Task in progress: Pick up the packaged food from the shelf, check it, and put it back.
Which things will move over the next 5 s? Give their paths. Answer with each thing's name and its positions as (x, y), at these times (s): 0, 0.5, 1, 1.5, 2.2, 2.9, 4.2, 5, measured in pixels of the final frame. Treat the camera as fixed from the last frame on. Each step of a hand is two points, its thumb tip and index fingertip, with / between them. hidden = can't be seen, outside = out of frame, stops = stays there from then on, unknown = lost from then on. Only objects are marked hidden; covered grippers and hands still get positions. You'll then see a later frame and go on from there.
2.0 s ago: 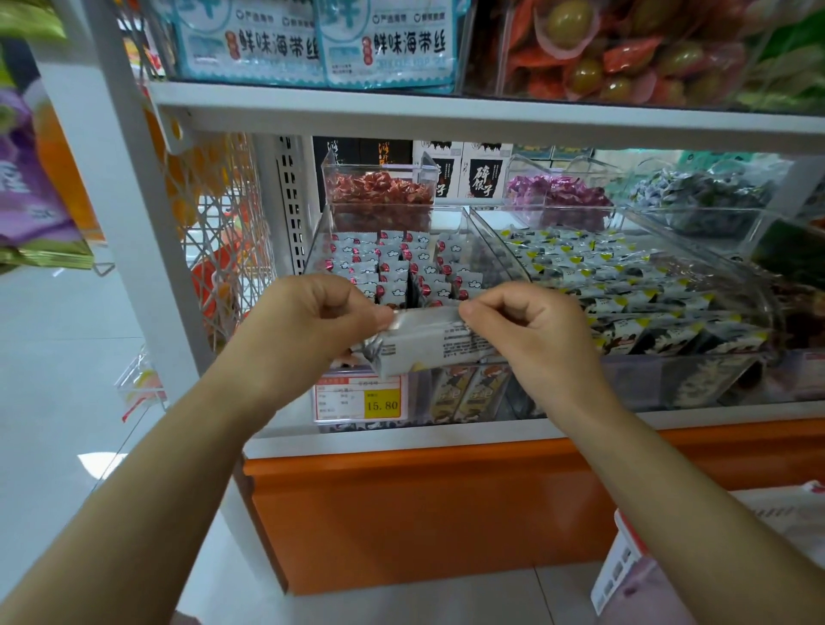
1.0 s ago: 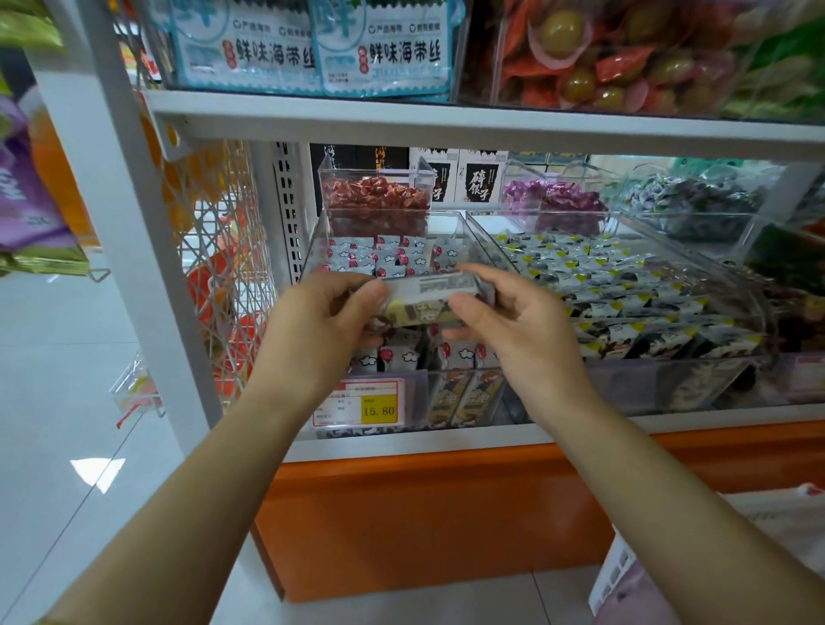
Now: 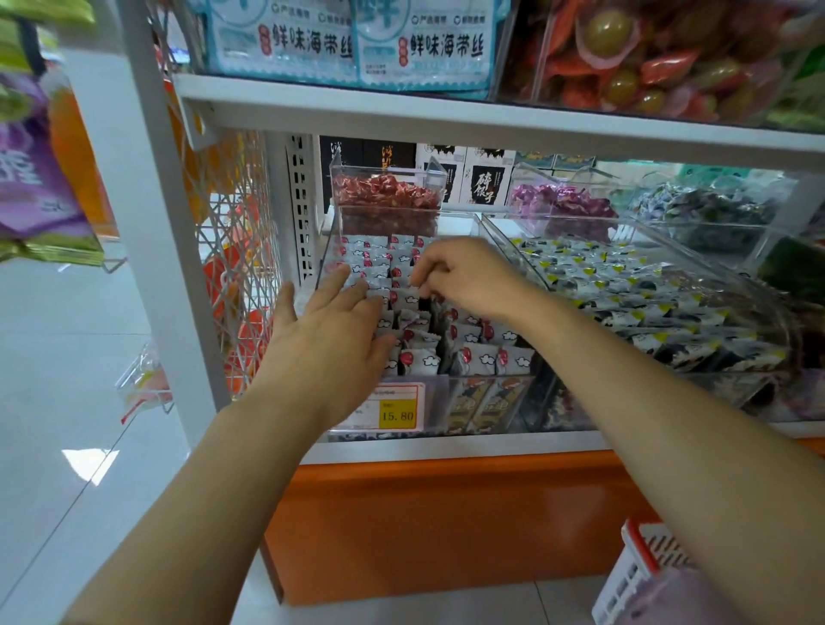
small cartoon-printed snack packet: hidden (415, 283) (469, 307) (459, 301) (460, 309) (482, 335) (496, 273) (453, 273)
left hand: (391, 321)/(383, 288) (377, 303)/(382, 265) (403, 290)/(414, 286) (385, 295)/(398, 305) (408, 291)/(405, 305) (446, 325)/(454, 290) (432, 289)/(412, 244) (433, 324)/(423, 319)
right hand: (430, 274)/(408, 281) (419, 253)/(422, 255) (528, 291)/(520, 294) (522, 301)/(515, 295) (522, 294)/(511, 284) (512, 300)/(514, 327) (534, 264)/(550, 247) (449, 255)/(477, 244)

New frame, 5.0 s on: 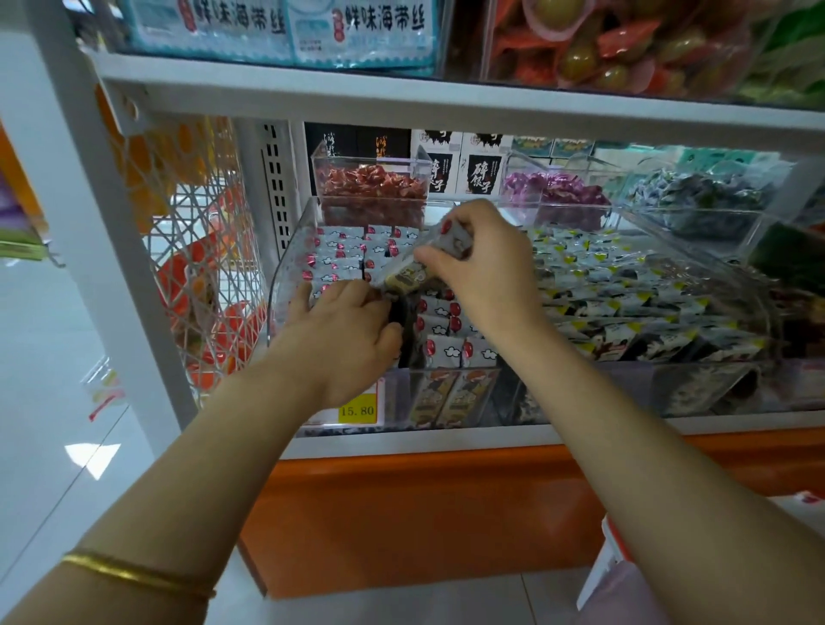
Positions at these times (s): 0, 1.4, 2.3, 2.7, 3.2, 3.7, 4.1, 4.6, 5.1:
small cartoon-printed snack packet: hidden (377, 275) (436, 290) (418, 282) (427, 294) (439, 308) (444, 323) (422, 335) (428, 300)
left hand: (396, 316)/(391, 311) (352, 303)/(348, 269) (364, 278)/(382, 291) (334, 270)/(358, 291) (357, 272)/(375, 287) (392, 295)/(404, 275) (416, 304)/(403, 301) (390, 294)/(376, 326) (400, 305)/(403, 288)
right hand: (412, 244)/(441, 232) (374, 262)/(378, 264) (496, 283)/(486, 283) (484, 294)/(480, 280) (493, 276)/(485, 276) (471, 288)/(464, 285) (468, 286)/(468, 307) (456, 297)/(452, 315) (469, 287)/(457, 278)

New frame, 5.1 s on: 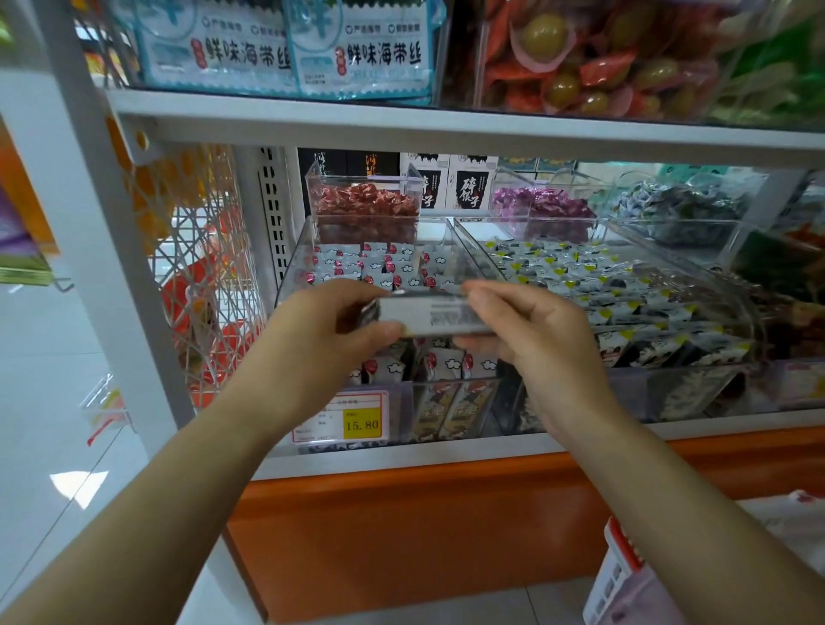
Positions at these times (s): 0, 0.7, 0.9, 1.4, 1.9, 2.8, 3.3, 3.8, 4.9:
small cartoon-printed snack packet: (429, 314) (462, 262) (461, 264) (376, 284) hidden hidden hidden hidden hidden
small cartoon-printed snack packet: hidden hidden hidden hidden hidden (379, 280) (432, 270) (424, 294) (437, 308)
left hand: (402, 320)/(405, 303) (401, 299)/(388, 303) (399, 299)/(386, 309) (389, 319)/(394, 301) (386, 327)/(367, 308) (385, 335)/(367, 323) (366, 292)/(366, 271) (360, 283)/(379, 296) (389, 301)/(383, 302)
right hand: (468, 301)/(456, 293) (479, 267)/(492, 242) (474, 263)/(489, 239) (363, 276)/(378, 256) (397, 252)/(377, 259) (376, 270)/(382, 278) (479, 231)/(485, 244) (485, 294)/(477, 293) (483, 298)/(482, 275)

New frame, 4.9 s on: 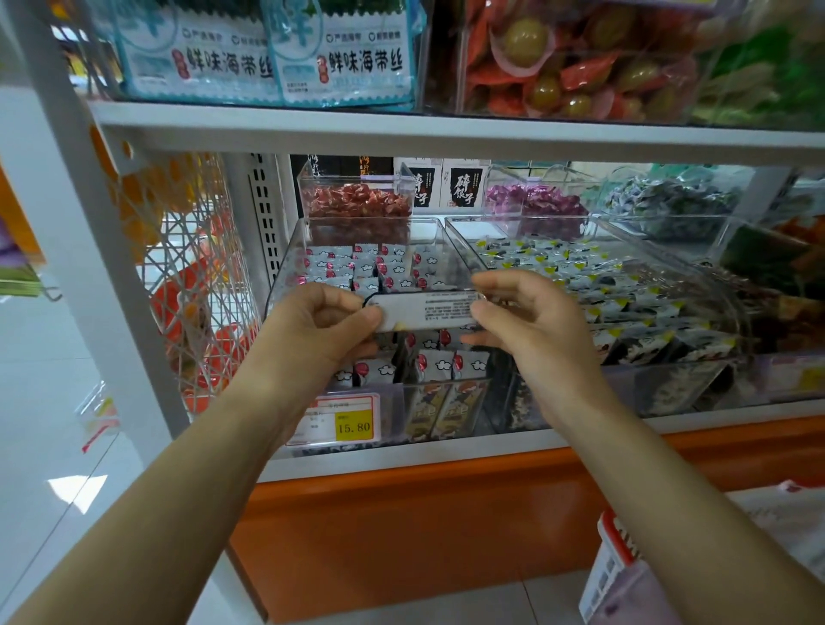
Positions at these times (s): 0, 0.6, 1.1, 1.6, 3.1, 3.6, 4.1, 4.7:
small cartoon-printed snack packet: (425, 311) (442, 332) (422, 346) (436, 341) (434, 262) (371, 273) hidden hidden
left hand: (379, 305)/(373, 306) (419, 328)/(405, 312) (392, 311)/(385, 335) (396, 321)/(404, 311) (375, 319)/(388, 302) (376, 319)/(377, 310) (393, 329)/(372, 293) (364, 298)/(356, 287)
right hand: (472, 300)/(470, 277) (472, 294)/(474, 313) (457, 306)/(456, 320) (474, 316)/(470, 329) (442, 248)/(460, 228) (356, 279)/(366, 262) (386, 247)/(364, 250) (411, 201)/(408, 205)

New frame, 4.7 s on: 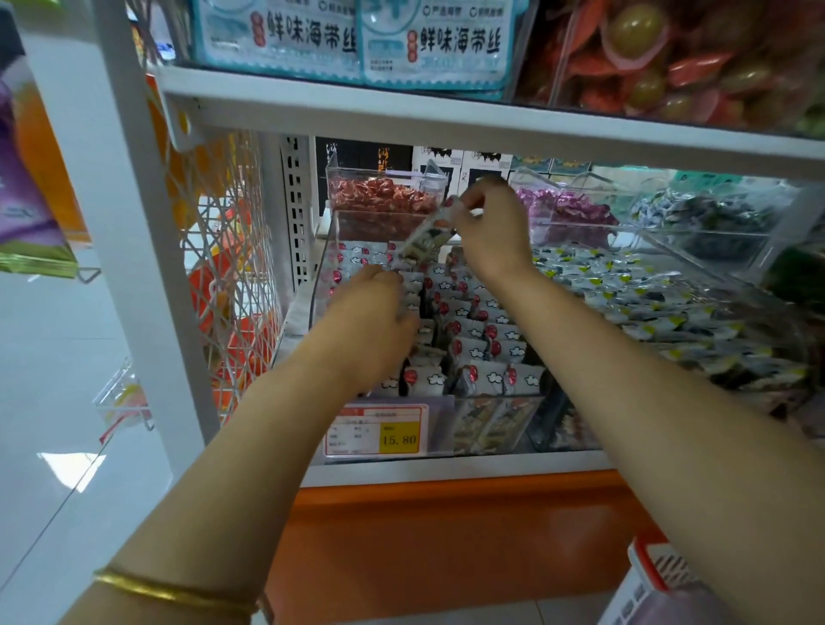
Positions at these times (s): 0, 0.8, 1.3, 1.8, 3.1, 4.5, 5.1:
small cartoon-printed snack packet: (429, 236) (486, 304) (484, 309) (492, 329) (484, 355) (507, 268) (403, 251)
left hand: (411, 301)/(400, 288) (409, 286)/(413, 295) (426, 275)/(424, 290) (447, 311)/(460, 280) (459, 330)/(474, 321) (434, 311)/(406, 315) (424, 298)/(406, 304)
right hand: (461, 199)/(457, 204) (547, 315)/(542, 302) (547, 298)/(546, 290) (530, 309)/(521, 294) (533, 321)/(528, 342) (504, 256)/(536, 244) (394, 259)/(403, 244)

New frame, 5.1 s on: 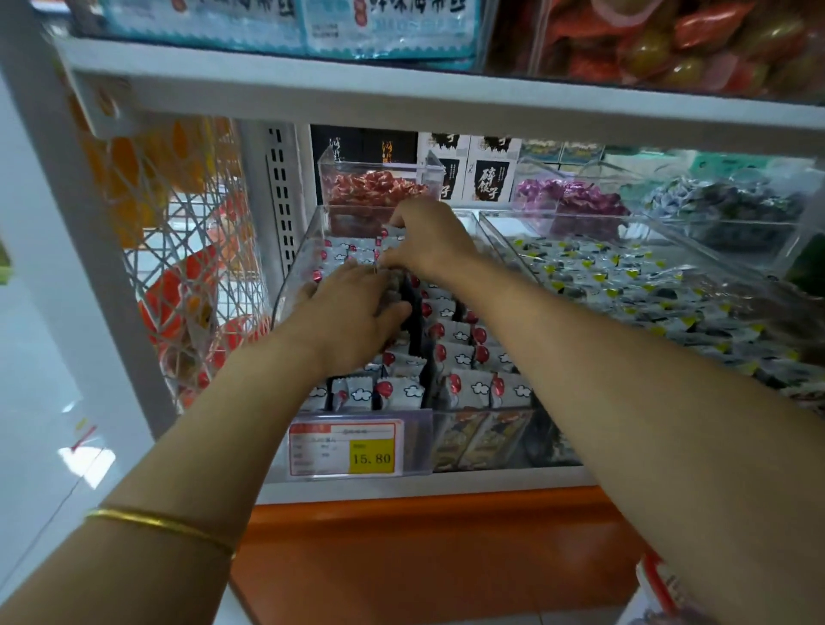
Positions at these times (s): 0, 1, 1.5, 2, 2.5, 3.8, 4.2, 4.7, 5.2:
small cartoon-printed snack packet: hidden (388, 257) (451, 261) (467, 291) (465, 289) (469, 353) (468, 341) (465, 337) (500, 263)
left hand: (407, 299)/(389, 305) (404, 305)/(389, 295) (381, 276)/(364, 228) (392, 277)/(405, 306) (385, 272)/(391, 287) (454, 318)/(414, 344) (459, 337)/(450, 303) (430, 309)/(446, 304) (395, 249)/(384, 224)
right hand: (379, 256)/(389, 240) (384, 237)/(383, 239) (507, 234)/(512, 242) (543, 282)/(534, 292) (553, 283)/(542, 290) (503, 303)/(502, 337) (503, 301)/(498, 339) (514, 300)/(499, 328) (507, 252)/(530, 239)

